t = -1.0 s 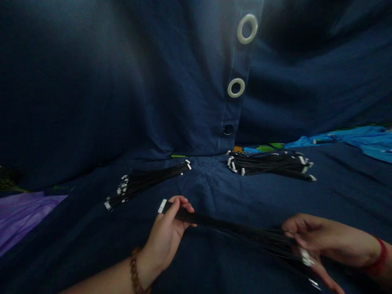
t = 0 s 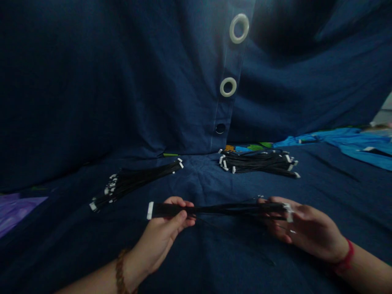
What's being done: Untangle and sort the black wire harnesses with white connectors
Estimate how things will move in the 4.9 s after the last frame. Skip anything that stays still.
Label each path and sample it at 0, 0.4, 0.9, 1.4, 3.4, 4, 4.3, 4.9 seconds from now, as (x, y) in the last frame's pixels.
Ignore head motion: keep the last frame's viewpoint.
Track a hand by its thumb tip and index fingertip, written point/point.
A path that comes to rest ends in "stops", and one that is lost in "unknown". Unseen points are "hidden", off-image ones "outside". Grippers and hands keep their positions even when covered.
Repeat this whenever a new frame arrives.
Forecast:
black wire harness with white connectors: (219, 210) (231, 232) (212, 222) (213, 227) (208, 226) (187, 236) (194, 208) (210, 132)
left hand: (188, 212)/(184, 206) (190, 240)/(201, 222) (188, 220)/(197, 208) (186, 206)/(192, 201) (165, 195)/(169, 203) (175, 205)/(170, 204) (176, 175)/(175, 180) (196, 114)/(205, 102)
right hand: (293, 216)/(276, 208) (306, 200)/(299, 219) (289, 194)/(294, 207) (260, 244)/(266, 245) (272, 278)/(252, 275) (269, 217)/(259, 209) (246, 186)/(240, 184) (189, 145)/(184, 135)

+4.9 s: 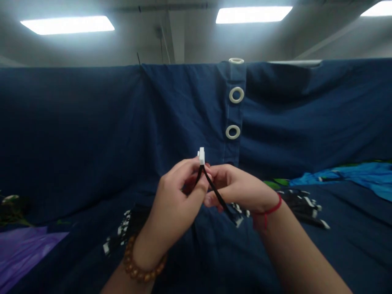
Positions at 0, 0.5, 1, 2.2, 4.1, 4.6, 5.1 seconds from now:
black wire harness with white connectors: (217, 196) (219, 202) (232, 184) (215, 210) (156, 210) (177, 186) (223, 233)
left hand: (207, 179)/(213, 171) (205, 170)/(207, 176) (189, 181)/(200, 190) (208, 187)/(212, 200) (142, 146)/(153, 150) (153, 157)/(160, 156) (222, 190)/(231, 196)
right hand: (203, 207)/(199, 197) (206, 180)/(205, 187) (235, 153)/(224, 153) (212, 181)/(213, 195) (163, 259)/(156, 267) (236, 190)/(232, 193) (249, 196)/(237, 189)

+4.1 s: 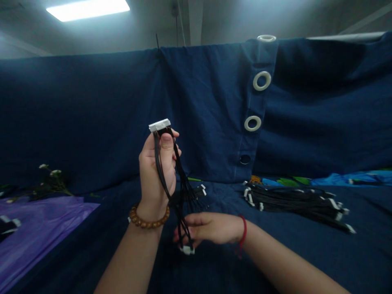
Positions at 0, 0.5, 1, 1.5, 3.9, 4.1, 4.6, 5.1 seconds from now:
black wire harness with white connectors: (179, 192) (196, 172) (245, 219) (256, 223) (230, 284) (229, 275) (231, 271) (228, 264)
left hand: (169, 131)/(178, 135) (175, 143)/(181, 143) (246, 179)/(253, 186) (260, 189)/(260, 201) unknown
right hand: (183, 233)/(176, 238) (256, 181)/(251, 184) (275, 188)/(263, 180) (273, 189)/(263, 176) (216, 235)/(213, 236) (216, 234)/(213, 235) (214, 236)/(213, 240) (216, 230)/(217, 238)

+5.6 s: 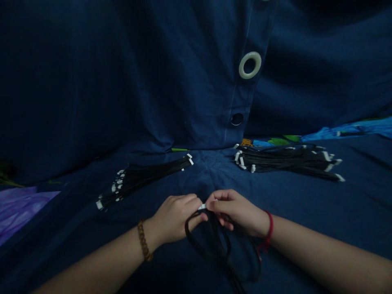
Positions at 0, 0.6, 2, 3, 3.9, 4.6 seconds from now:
black wire harness with white connectors: (217, 243) (218, 239) (214, 233) (207, 234) (209, 222) (207, 226)
left hand: (207, 218)/(199, 220) (200, 202)/(207, 196) (208, 206)/(203, 219) (206, 201)/(208, 192) (189, 187)/(207, 190) (201, 208)/(201, 207)
right hand: (204, 203)/(205, 212) (204, 203)/(205, 210) (205, 206)/(207, 214) (205, 220)/(202, 213) (206, 199)/(209, 205) (206, 201)/(204, 198)

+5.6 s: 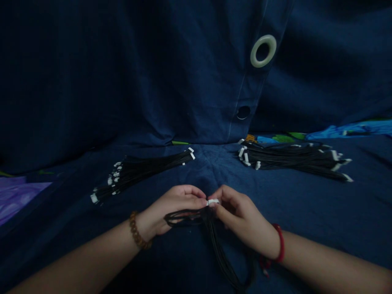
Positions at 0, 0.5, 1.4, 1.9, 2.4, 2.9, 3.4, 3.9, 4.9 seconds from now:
black wire harness with white connectors: (211, 233) (210, 231) (216, 235) (214, 235) (213, 235) (214, 235) (211, 235) (207, 223) (212, 228)
left hand: (209, 201)/(206, 200) (209, 205)/(205, 199) (216, 216)/(211, 196) (212, 209)/(206, 175) (212, 208)/(205, 201) (210, 208)/(210, 196) (212, 208)/(211, 197) (206, 203)/(212, 192) (209, 204)/(217, 197)
right hand: (211, 204)/(210, 207) (207, 214)/(210, 212) (206, 198)/(210, 213) (211, 207)/(214, 209) (209, 203)/(216, 209) (210, 204)/(217, 209) (208, 208)/(216, 214) (221, 240)/(213, 225) (268, 254)/(253, 256)

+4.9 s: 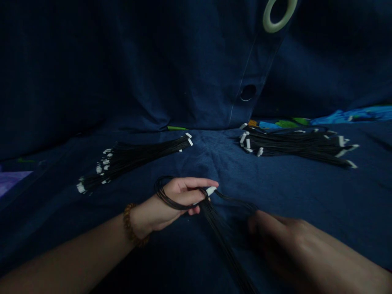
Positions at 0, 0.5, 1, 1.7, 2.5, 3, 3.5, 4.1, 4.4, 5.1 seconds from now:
black wire harness with white connectors: (211, 218) (214, 222) (215, 221) (215, 222) (218, 223) (214, 220) (214, 220) (215, 223) stops
left hand: (209, 193)/(217, 185) (209, 195)/(217, 186) (209, 196)/(217, 185) (216, 201)/(225, 191) (217, 204)/(226, 192) (217, 201)/(221, 190) (216, 203)/(221, 191) (216, 205)/(225, 192) (215, 206)/(224, 193) (218, 208)/(226, 196)
right hand: (271, 244)/(255, 246) (274, 266)/(259, 276) unknown

